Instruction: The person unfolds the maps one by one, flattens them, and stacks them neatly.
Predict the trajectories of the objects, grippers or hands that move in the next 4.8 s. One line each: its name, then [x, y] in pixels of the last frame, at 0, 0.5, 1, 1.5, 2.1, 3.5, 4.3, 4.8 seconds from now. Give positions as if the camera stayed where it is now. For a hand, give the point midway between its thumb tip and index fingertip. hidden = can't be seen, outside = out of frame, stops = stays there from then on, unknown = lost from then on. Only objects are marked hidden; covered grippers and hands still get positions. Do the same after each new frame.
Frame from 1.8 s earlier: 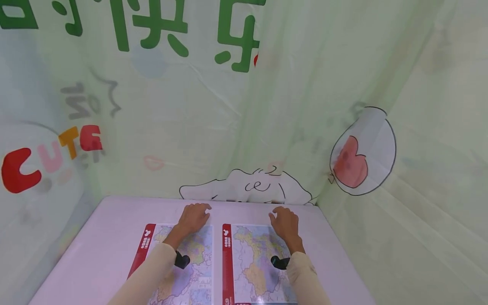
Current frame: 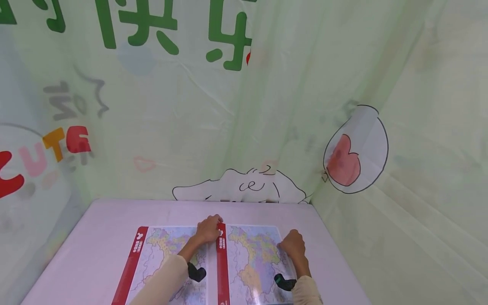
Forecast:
folding map with red border: [252, 264] [254, 264] [255, 264] [256, 264] [256, 264] [241, 234] [241, 229] [240, 229]
left hand: [233, 226] [232, 232] [234, 237] [233, 244] [233, 244] [208, 218] [185, 213] [178, 214]
right hand: [295, 242] [295, 245] [295, 245] [295, 246] [296, 249] [294, 219] [321, 219] [332, 223]

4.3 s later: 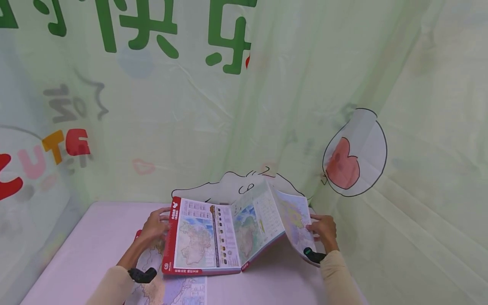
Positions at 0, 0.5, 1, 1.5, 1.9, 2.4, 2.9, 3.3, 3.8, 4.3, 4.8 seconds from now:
left hand: [184, 216] [177, 216] [174, 219] [170, 220] [169, 221] [170, 223] [170, 225] [163, 234] [158, 239] [159, 240] [159, 243]
right hand: [320, 222] [332, 225] [338, 228] [337, 231] [337, 234] [336, 235] [289, 216] [260, 241] stops

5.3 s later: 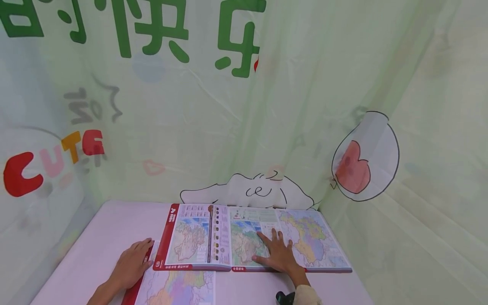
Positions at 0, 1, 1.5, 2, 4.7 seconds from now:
folding map with red border: [174, 286] [187, 292] [190, 293] hidden outside
left hand: [166, 253] [173, 292] [175, 297] unknown
right hand: [267, 243] [267, 243] [268, 241] [247, 267] outside

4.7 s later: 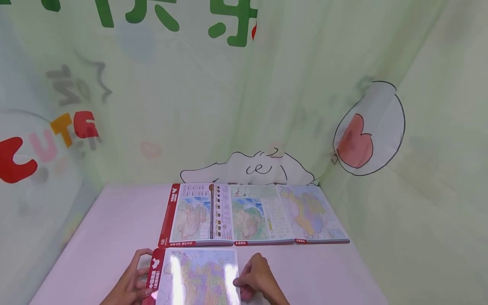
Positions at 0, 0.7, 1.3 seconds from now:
folding map with red border: [192, 282] [194, 295] hidden

